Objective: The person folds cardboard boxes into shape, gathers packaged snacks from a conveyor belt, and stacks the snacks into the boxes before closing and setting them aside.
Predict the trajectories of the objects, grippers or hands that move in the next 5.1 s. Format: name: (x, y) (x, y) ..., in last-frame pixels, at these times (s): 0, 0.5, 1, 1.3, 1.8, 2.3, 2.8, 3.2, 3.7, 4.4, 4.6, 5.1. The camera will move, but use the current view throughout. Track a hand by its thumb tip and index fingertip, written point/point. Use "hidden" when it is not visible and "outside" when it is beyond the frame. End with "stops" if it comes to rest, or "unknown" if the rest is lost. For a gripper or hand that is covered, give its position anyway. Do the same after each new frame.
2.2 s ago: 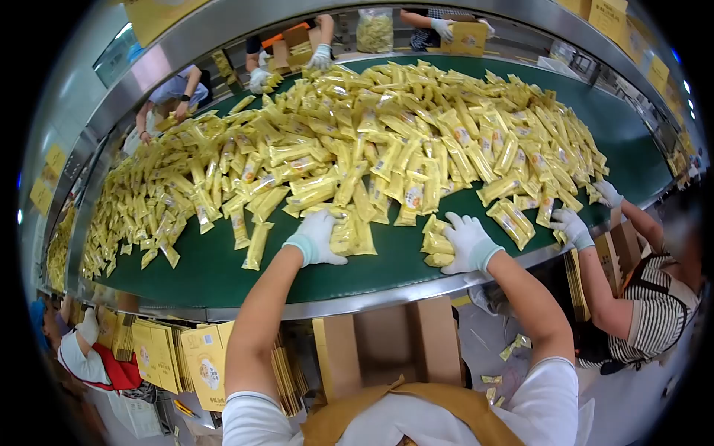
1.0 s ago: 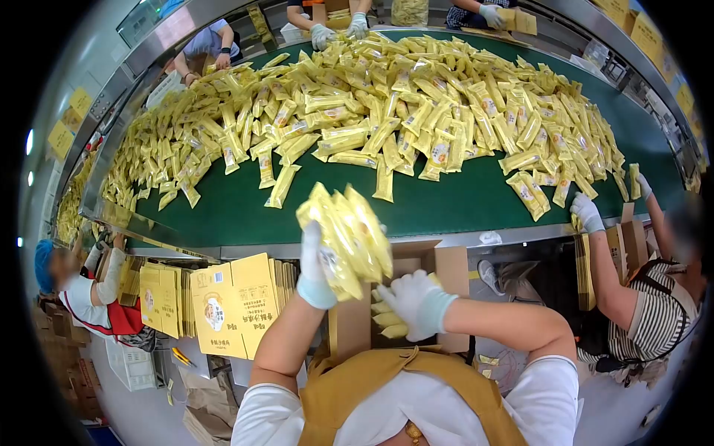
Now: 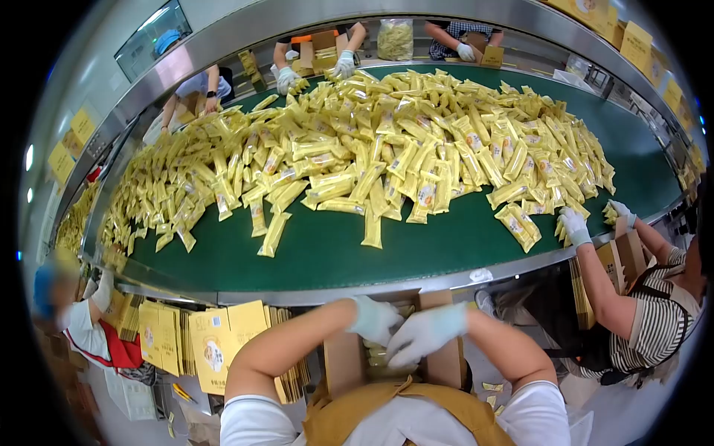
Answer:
bunch of yellow snack packets: hidden hidden (358, 244) (368, 251) (365, 256) (341, 255) (348, 259) (347, 267) (281, 225) (343, 247) (373, 251) (403, 250)
bunch of yellow snack packets: hidden hidden (434, 228) (461, 238) (432, 219) (432, 213) (422, 241) (418, 247) (439, 224) (433, 248) (439, 246) (429, 245)
left hand: (389, 349)/(400, 330) (391, 220)/(381, 183) (360, 277)/(370, 242) (380, 242)/(372, 218) (378, 273)/(358, 260) (344, 276)/(326, 259) (345, 273)/(339, 248) (351, 291)/(335, 249) (295, 232)/(273, 227) (352, 275)/(326, 222) (375, 278)/(367, 223) (397, 273)/(408, 223)
right hand: (396, 364)/(393, 359) (416, 200)/(430, 168) (442, 257)/(435, 227) (455, 263)/(475, 237) (419, 219)/(444, 191) (431, 229)/(441, 219) (427, 260)/(434, 230) (423, 266)/(438, 240) (434, 246)/(460, 227) (439, 275)/(443, 225) (446, 277)/(454, 226) (433, 272)/(442, 220)

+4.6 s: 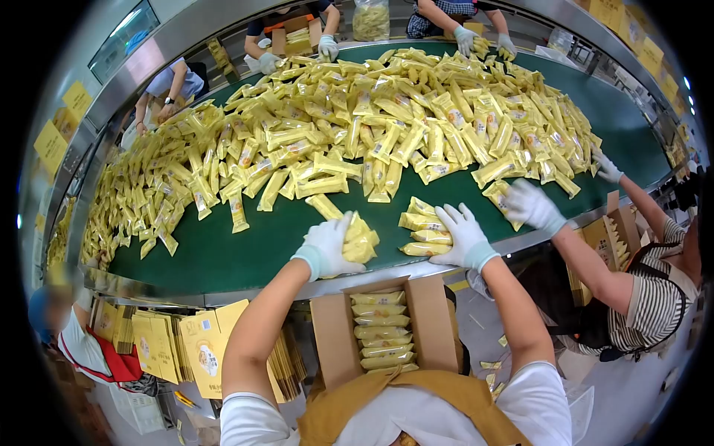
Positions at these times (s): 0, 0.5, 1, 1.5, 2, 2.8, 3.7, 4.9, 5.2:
bunch of yellow snack packets: (357, 239) (389, 236) (355, 240) (294, 269) (395, 316) (379, 308) stops
bunch of yellow snack packets: (426, 229) (415, 229) (414, 220) (392, 328) (379, 365) (386, 348) stops
bunch of yellow snack packets: hidden hidden hidden hidden hidden hidden (321, 249) (332, 234) (337, 242)
bunch of yellow snack packets: hidden hidden hidden hidden hidden hidden (423, 224) (409, 198) (420, 227)
left hand: (361, 267)/(348, 211) (384, 260)/(392, 207) (360, 265)/(342, 211) (311, 288)/(293, 244) (396, 336)/(392, 284) (341, 239)/(345, 232) (328, 276)/(321, 241) (330, 251)/(317, 236) (340, 261)/(326, 231)
right hand: (435, 261)/(441, 207) (421, 257)/(428, 201) (419, 249)/(428, 197) (420, 344)/(396, 295) (383, 368)/(366, 340) (388, 203)/(393, 196) (425, 263)/(414, 242) (420, 217)/(427, 204) (424, 251)/(434, 215)

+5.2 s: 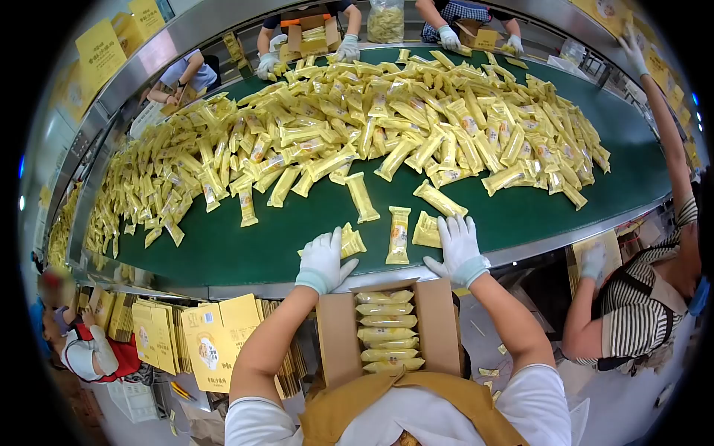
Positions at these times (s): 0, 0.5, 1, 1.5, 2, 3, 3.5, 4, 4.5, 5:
yellow cardboard box: (388, 330) (388, 330) (388, 330) (392, 331) (395, 351) outside outside outside stops
yellow cardboard box: hidden hidden hidden hidden hidden (381, 328) (381, 328) (385, 331) (387, 339) (435, 353)
bunch of yellow snack packets: (347, 242) (317, 238) (400, 325) (389, 319) hidden hidden hidden hidden hidden hidden
bunch of yellow snack packets: (430, 231) (442, 254) (383, 371) (408, 358) hidden hidden hidden hidden hidden hidden
left hand: (349, 261)/(336, 230) (318, 259)/(300, 223) (388, 347)/(398, 307) (414, 372)/(411, 329) (388, 374)/(388, 343) outside outside (336, 318)/(313, 311) (323, 305)/(306, 300) (364, 412)/(394, 401)
right hand: (433, 255)/(444, 219) (448, 284)/(456, 242) (396, 376)/(384, 368) (427, 309)/(440, 281) (426, 312)/(423, 303) outside outside (448, 301)/(455, 291) (440, 298)/(455, 283) (503, 299)/(510, 276)

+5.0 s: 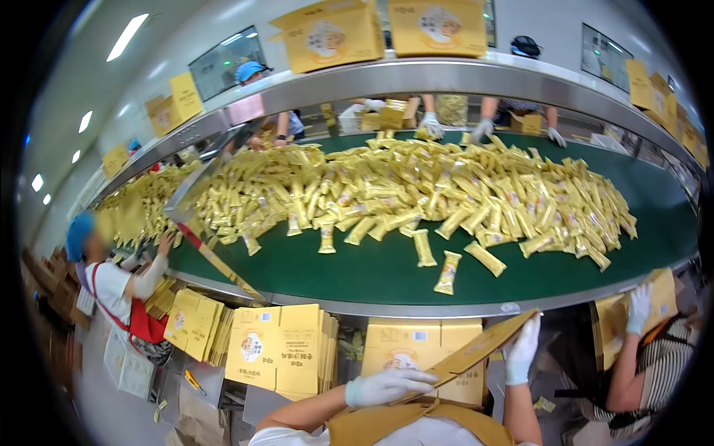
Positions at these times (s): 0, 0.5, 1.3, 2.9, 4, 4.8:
yellow cardboard box: (469, 357) (469, 356) (426, 355) (450, 341) (424, 355) (417, 356)
left hand: (404, 391)/(429, 390) (405, 406)/(427, 395) (418, 350)/(405, 345) (409, 332)/(430, 330) (411, 338)/(399, 329) (377, 272)/(369, 254)
right hand: (527, 325)/(535, 311) (510, 327)/(514, 311) (462, 362)/(472, 350) (494, 334)/(509, 307) (445, 356)/(466, 316) (507, 263)/(512, 248)

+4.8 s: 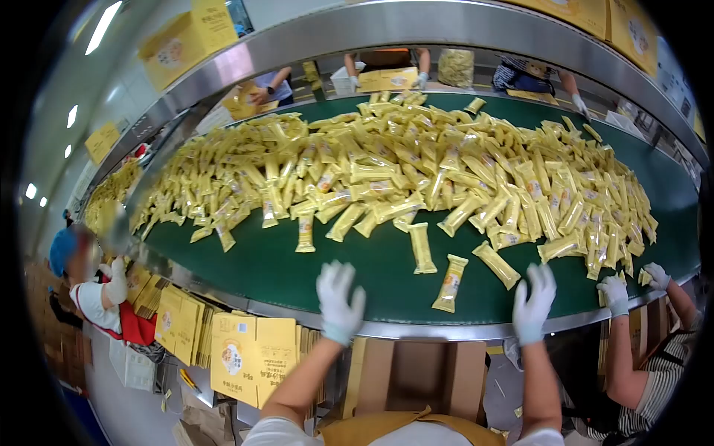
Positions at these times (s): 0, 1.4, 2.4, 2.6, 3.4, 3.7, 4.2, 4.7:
bunch of yellow snack packets: hidden (373, 268) (391, 250) (395, 255) (364, 285) (317, 247) (336, 236) (347, 277)
bunch of yellow snack packets: hidden (465, 304) (426, 251) (423, 260) (449, 282) (431, 264) (451, 295) (462, 299)
left hand: (359, 291)/(349, 269) (360, 291)/(352, 257) (390, 271)/(372, 258) (387, 276)/(380, 260) (371, 303)/(348, 270) (326, 244)/(325, 240) (348, 252)/(320, 233) (349, 303)/(335, 264)
right hand: (524, 285)/(534, 268) (473, 322)/(482, 298) (436, 267)/(444, 253) (443, 266)/(441, 262) (452, 314)/(471, 274) (435, 290)/(445, 254) (446, 323)/(459, 294) (457, 327)/(472, 293)

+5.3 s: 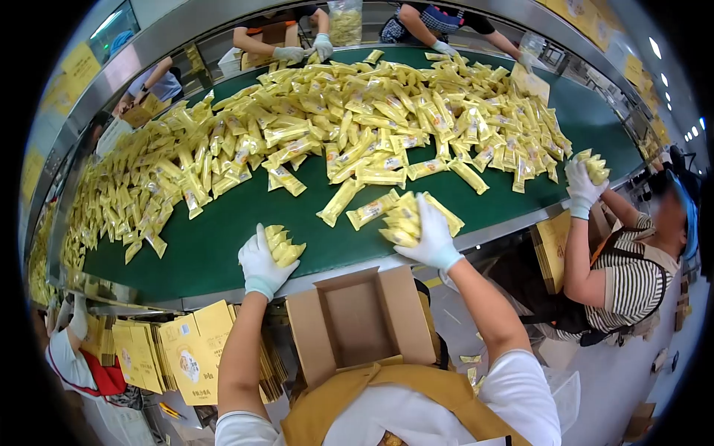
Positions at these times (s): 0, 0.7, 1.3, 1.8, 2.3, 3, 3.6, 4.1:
bunch of yellow snack packets: (282, 246) (301, 296) (368, 295) (354, 318) (354, 307) stops
bunch of yellow snack packets: (403, 222) (356, 337) (362, 327) (359, 345) stops
bunch of yellow snack packets: hidden hidden hidden hidden hidden hidden (372, 226) (387, 212)
left hand: (292, 263)/(257, 224) (282, 340)/(304, 261) (356, 301)/(359, 281) (353, 342)/(360, 315) (272, 252)/(241, 228) (272, 252)/(249, 223) (317, 214)/(311, 199) (292, 260)/(305, 242)
right hand: (400, 246)/(420, 193) (371, 351)/(344, 319) (358, 349)/(358, 344) (370, 336)/(354, 326) (468, 168)/(465, 153) (322, 203)/(318, 182) (345, 214)/(353, 191) (409, 219)/(396, 202)

